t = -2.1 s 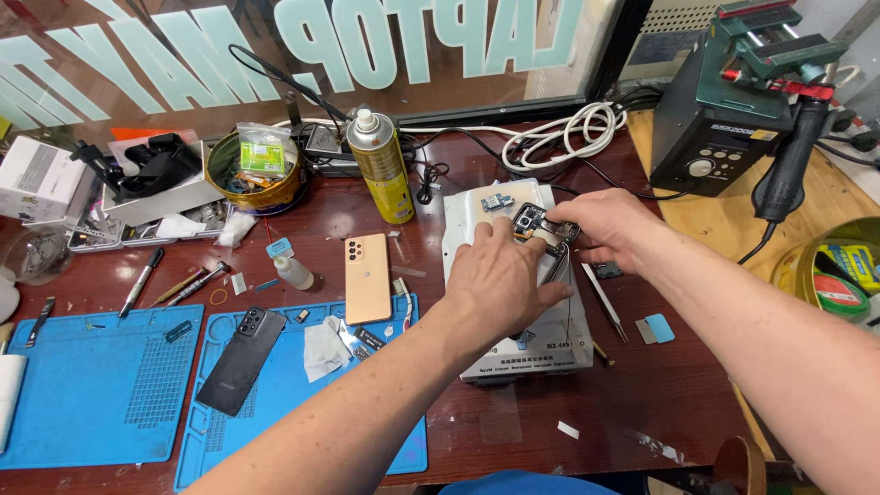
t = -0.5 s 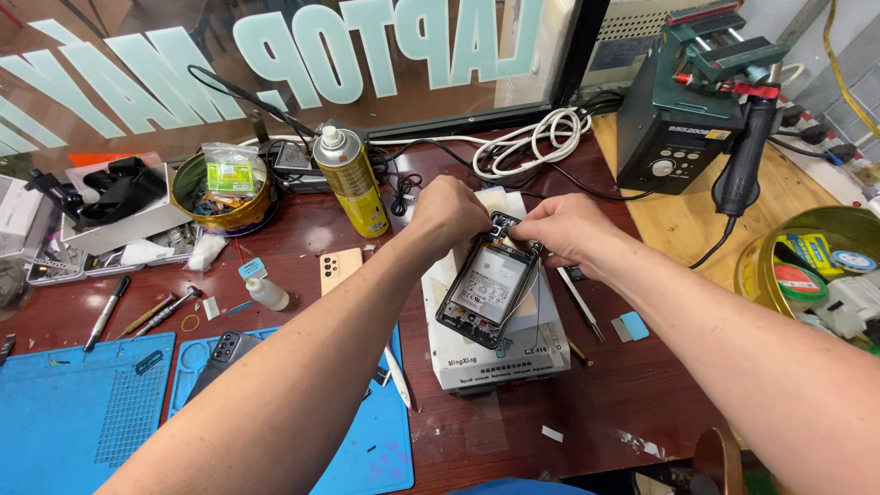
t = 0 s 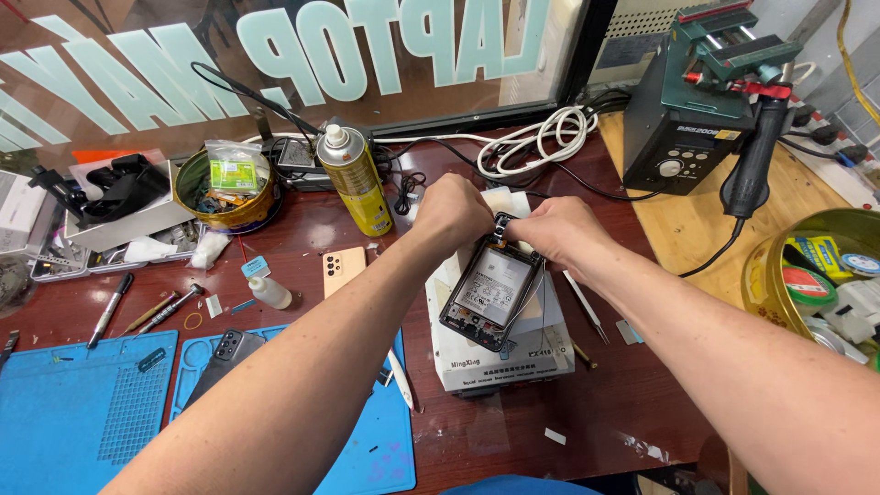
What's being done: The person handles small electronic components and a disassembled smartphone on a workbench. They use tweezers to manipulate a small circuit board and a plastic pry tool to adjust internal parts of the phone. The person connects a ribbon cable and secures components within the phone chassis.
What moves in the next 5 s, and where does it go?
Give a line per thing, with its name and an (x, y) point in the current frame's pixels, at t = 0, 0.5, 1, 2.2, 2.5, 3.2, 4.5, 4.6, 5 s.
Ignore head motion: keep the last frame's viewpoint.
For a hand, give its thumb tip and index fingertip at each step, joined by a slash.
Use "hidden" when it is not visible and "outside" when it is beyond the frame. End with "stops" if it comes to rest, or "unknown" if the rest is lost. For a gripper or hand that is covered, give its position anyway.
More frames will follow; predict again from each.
disassembled smartphone chassis: (492, 285) (495, 281) (490, 280) (495, 279) (497, 276) (495, 279) (500, 263) (500, 263) (507, 278)
left hand: (486, 223)/(483, 217) (482, 218)/(484, 215) (480, 221)/(493, 210) (471, 260)/(464, 252) (479, 258)/(473, 255) (445, 250)/(435, 228) (510, 317)/(505, 314) (510, 312)/(507, 309) (492, 287)/(490, 286)
right hand: (505, 235)/(521, 238) (534, 230)/(536, 230) (537, 230)/(539, 234) (550, 235)/(545, 236) (548, 233)/(541, 231) (539, 246)/(544, 233) (545, 257)/(544, 255) (545, 257)/(544, 258) (546, 256)/(548, 263)

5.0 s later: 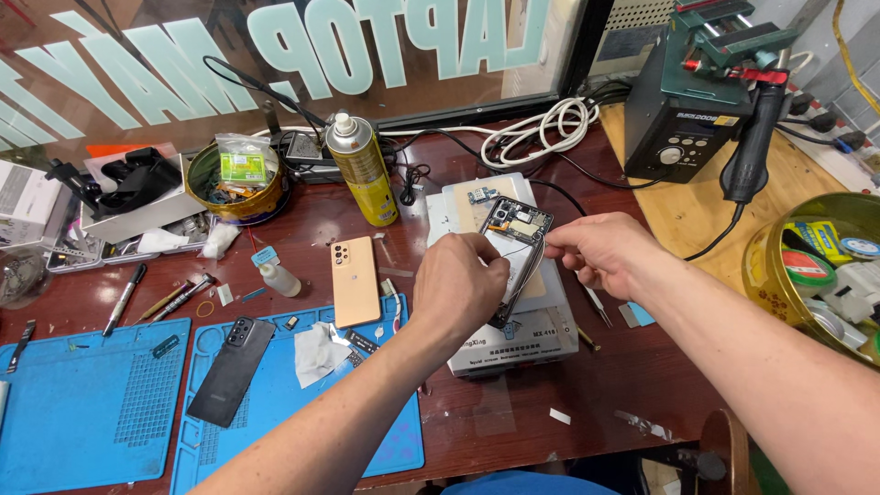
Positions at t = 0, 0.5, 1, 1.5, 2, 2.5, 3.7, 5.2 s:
left hand: (498, 266)/(495, 265) (483, 251)/(481, 254) (483, 260)/(483, 262) (483, 266)/(483, 264) (490, 267)/(488, 263) (480, 273)/(481, 268) (483, 279)/(481, 278) (485, 289)/(485, 286)
right hand: (549, 238)/(552, 245) (548, 242)/(550, 236) (547, 236)/(548, 237) (547, 236)/(548, 238) (546, 236)/(552, 238) (541, 234)/(546, 236) (518, 268)/(529, 244) (507, 308)/(540, 218)

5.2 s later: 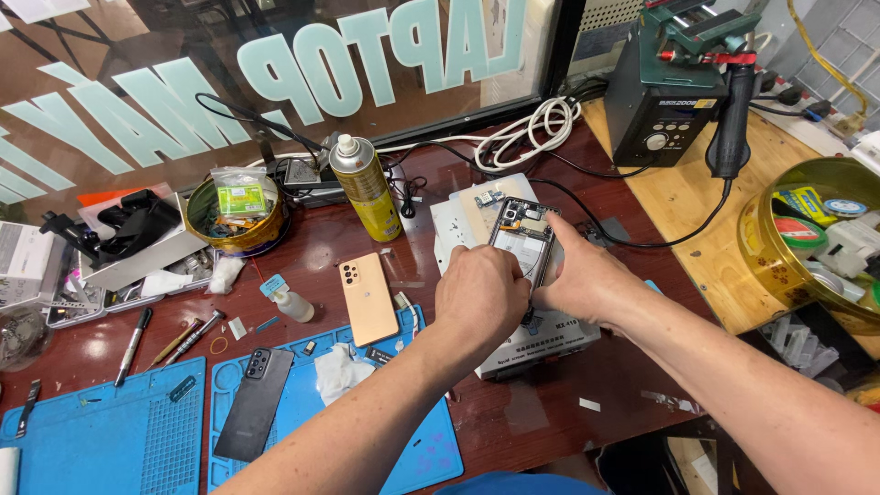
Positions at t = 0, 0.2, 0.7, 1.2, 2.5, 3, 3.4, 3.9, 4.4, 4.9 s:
left hand: (515, 287)/(513, 284) (522, 282)/(511, 285) (531, 278)/(525, 279) (524, 249)/(519, 250) (538, 271)/(530, 260) (538, 268)/(542, 257) (537, 267)/(538, 262) (525, 325)/(512, 268) (527, 332)/(506, 280) (526, 336)/(515, 262)
right hand: (537, 303)/(554, 212) (556, 262)/(558, 224) (558, 219)/(563, 226) (564, 214)/(561, 218) (558, 227)/(555, 218) (555, 221)/(555, 216) (548, 228)/(548, 224) (549, 239)/(549, 216) (544, 251)/(559, 212) (552, 256)/(557, 242)

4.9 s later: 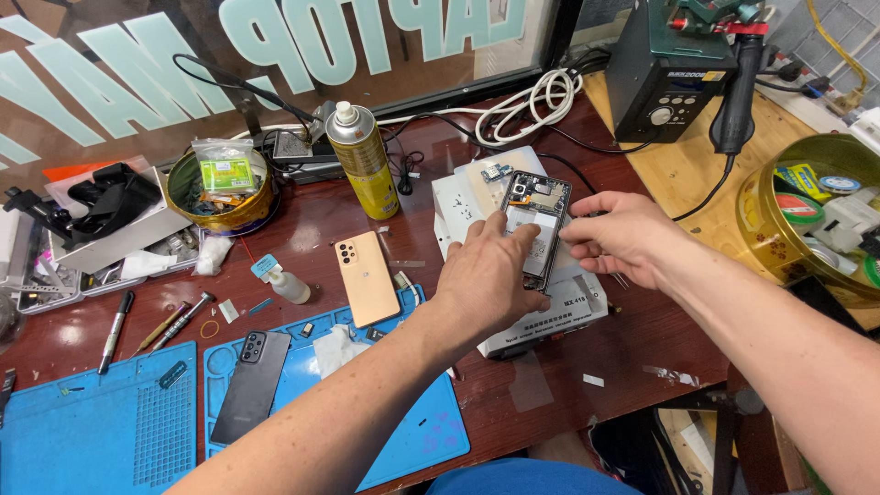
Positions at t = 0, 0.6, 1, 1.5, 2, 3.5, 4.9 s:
left hand: (541, 314)/(529, 238) (543, 313)/(521, 223) (543, 315)/(521, 221) (542, 314)/(521, 217) (543, 311)/(519, 216) (479, 220)/(466, 209) (461, 237)/(464, 230)
right hand: (565, 233)/(568, 218) (552, 253)/(570, 196) (547, 269)/(569, 198) (547, 266)/(569, 195) (552, 268)/(577, 209) (547, 194)/(568, 171) (610, 286)/(609, 278)

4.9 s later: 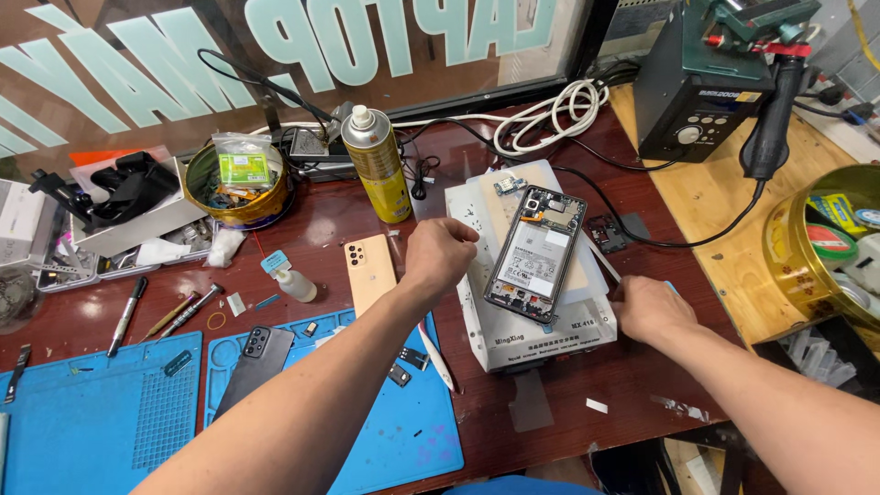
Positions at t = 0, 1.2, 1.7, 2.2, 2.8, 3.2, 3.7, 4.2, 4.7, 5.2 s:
brass precision screwdriver: hidden (636, 249) (654, 205) (657, 126) (640, 110) (635, 148) (639, 181) (649, 176) (657, 166) (619, 169)
metal tweezers: (605, 263) (604, 241) (610, 234) stops
left hand: (468, 249)/(472, 242) (476, 252)/(476, 247) (482, 250)/(482, 249) (483, 193)/(473, 176) (529, 183)/(543, 169) (541, 210)/(548, 198) (548, 235)/(552, 226) (541, 206)/(547, 219) (515, 249)/(531, 224) (520, 248)/(530, 224)
right hand: (621, 306)/(621, 298) (620, 254)/(624, 241) (655, 194)/(652, 213) (641, 132)/(669, 95) (599, 128)/(681, 51) (596, 168)/(667, 90) (599, 200)/(664, 123) (625, 184)/(682, 130) (625, 174)/(694, 120) (599, 172)/(612, 159)

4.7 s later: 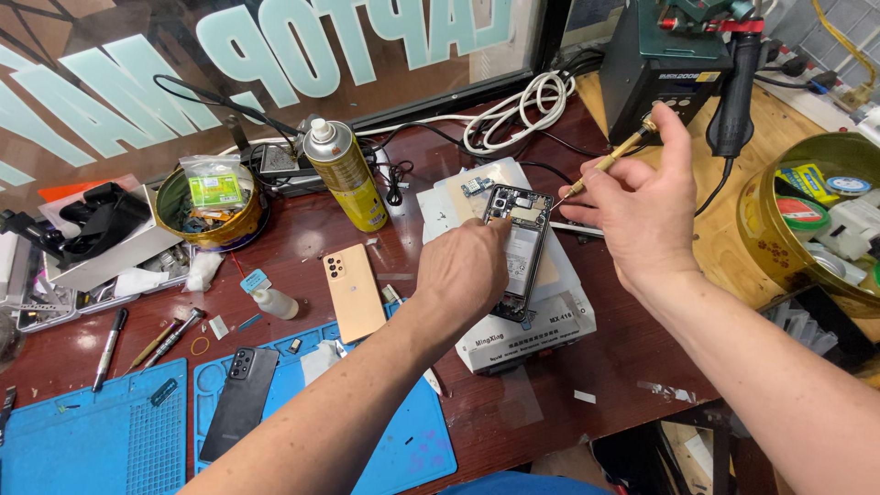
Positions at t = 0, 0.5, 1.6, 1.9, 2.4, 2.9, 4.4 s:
brass precision screwdriver: (608, 161) (578, 165) (527, 173) (541, 159) (530, 152) (507, 150) (487, 172)
black motherboard cover plate: (591, 220) (591, 220) (591, 220) (591, 220) (591, 220) (591, 220) (559, 224)
left hand: (489, 250)/(504, 224) (492, 249)/(502, 224) (471, 198)/(478, 202) (520, 180)/(521, 185) (535, 190)/(536, 169) (520, 183)/(515, 163) (497, 202)/(502, 190)
right hand: (588, 169)/(652, 111) (563, 168)/(576, 154) (515, 181)/(525, 152) (539, 175)/(535, 157) (537, 163)/(526, 160) (616, 214)/(628, 208) (606, 191)/(590, 205)

